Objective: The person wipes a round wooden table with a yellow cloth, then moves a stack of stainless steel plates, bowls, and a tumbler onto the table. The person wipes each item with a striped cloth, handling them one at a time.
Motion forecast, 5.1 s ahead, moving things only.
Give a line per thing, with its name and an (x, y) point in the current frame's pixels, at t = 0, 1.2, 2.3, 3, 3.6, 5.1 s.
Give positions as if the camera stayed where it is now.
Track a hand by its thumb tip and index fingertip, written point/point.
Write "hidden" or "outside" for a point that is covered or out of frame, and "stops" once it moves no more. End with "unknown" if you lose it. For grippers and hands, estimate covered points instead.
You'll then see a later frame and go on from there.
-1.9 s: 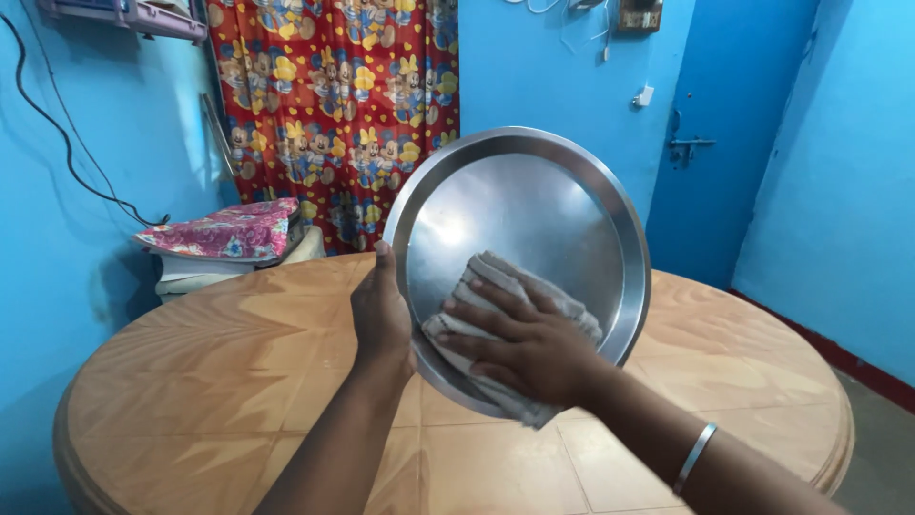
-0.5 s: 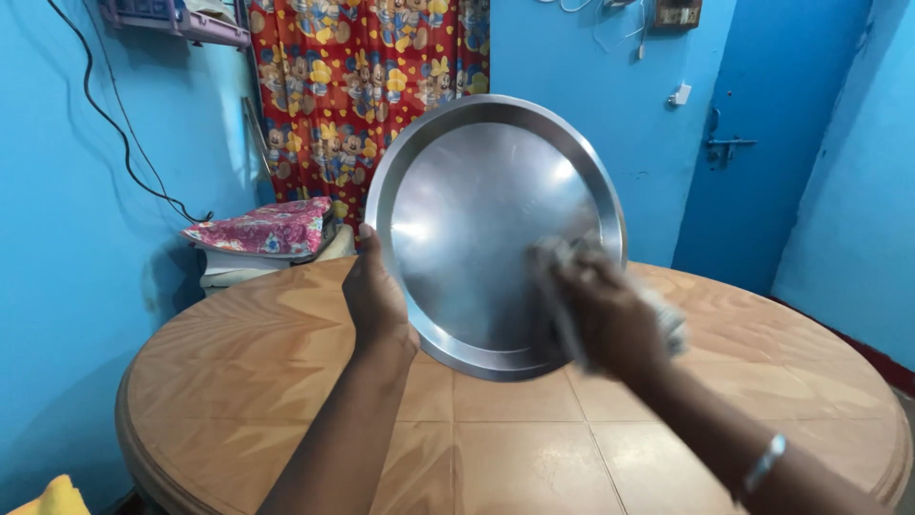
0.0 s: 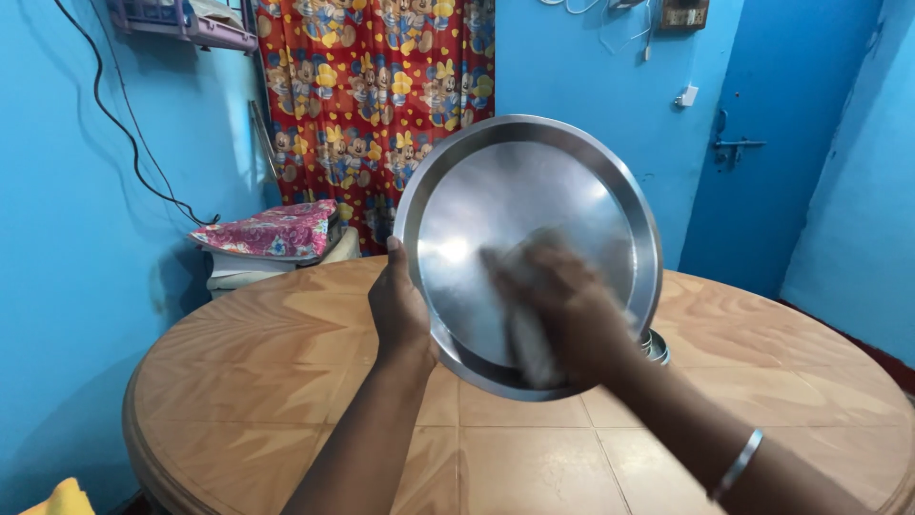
large stainless steel plate: (528, 257) (564, 269) (559, 272) (553, 279) (554, 277) (570, 279)
grey striped cloth: (543, 308) (518, 284) (625, 195) (576, 186) (639, 222) (578, 201)
left hand: (388, 242)/(427, 248) (433, 246)/(472, 265) (483, 229)/(481, 247) (530, 206)/(510, 179) (503, 202)/(494, 226) (525, 194)/(505, 240)
right hand: (527, 312)/(500, 267) (514, 301)/(479, 249) (659, 180)/(649, 134) (572, 182)/(549, 138) (665, 201)/(670, 154) (584, 208)/(557, 162)

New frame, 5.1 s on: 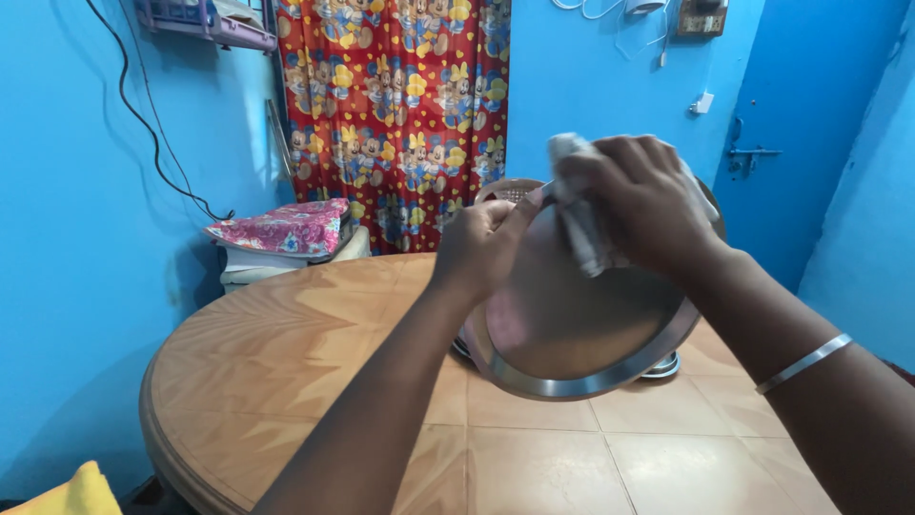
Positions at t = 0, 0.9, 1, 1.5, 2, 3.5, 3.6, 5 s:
large stainless steel plate: (583, 280) (586, 287) (579, 276) (551, 243) (511, 217) (532, 225) (532, 226) (556, 257)
grey striped cloth: (593, 203) (551, 291) (539, 337) (555, 336) (581, 343) (503, 299) (510, 293) (530, 272)
left hand: (541, 195)/(519, 241) (470, 229)/(477, 260) (462, 223)/(469, 252) (426, 210)/(438, 253) (386, 204)/(405, 241) (386, 214)/(414, 240) (386, 216)/(413, 240) (412, 234)/(442, 246)
right hand: (599, 210)/(573, 164) (549, 295)/(513, 258) (514, 340)/(475, 325) (546, 344)/(525, 305) (572, 342)/(548, 313) (508, 304)/(469, 258) (506, 301)/(469, 254) (505, 302)/(486, 227)

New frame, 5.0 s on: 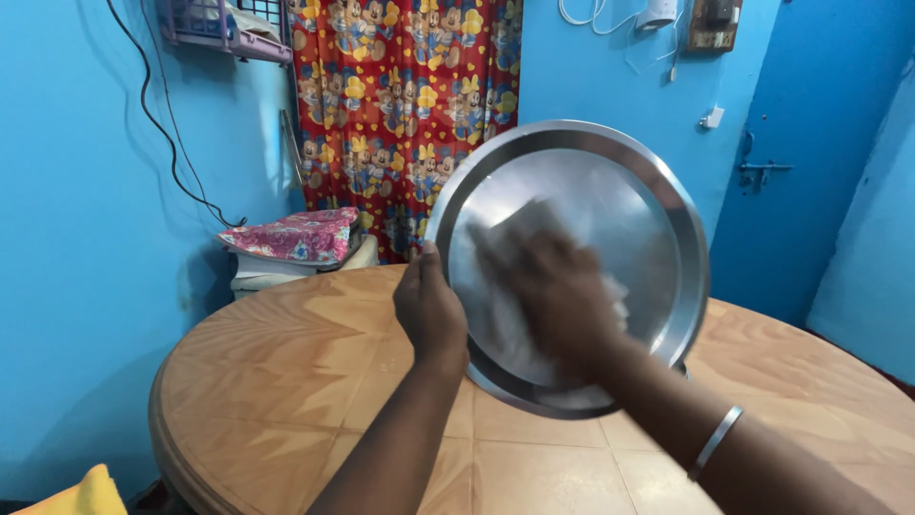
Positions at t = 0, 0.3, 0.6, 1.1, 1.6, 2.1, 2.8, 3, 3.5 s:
large stainless steel plate: (566, 269) (580, 304) (587, 289) (563, 280) (533, 248) (541, 248) (580, 267) (573, 268) (592, 278)
grey striped cloth: (540, 283) (578, 233) (528, 287) (568, 347) (556, 349) (532, 339) (583, 258) (594, 260) (653, 209)
left hand: (423, 244)/(452, 256) (447, 250)/(463, 295) (443, 251)/(468, 283) (427, 250)/(454, 285) (404, 232)/(428, 238) (407, 231)/(436, 240) (449, 231)/(473, 266) (446, 236)/(473, 271) (467, 239)/(488, 278)
right hand: (514, 313)/(497, 238) (541, 251)/(547, 189) (519, 307)/(488, 256) (563, 353)/(529, 312) (549, 364)/(524, 319) (515, 359)/(478, 326) (570, 286)/(570, 209) (573, 284)/(574, 205) (635, 232)/(643, 160)

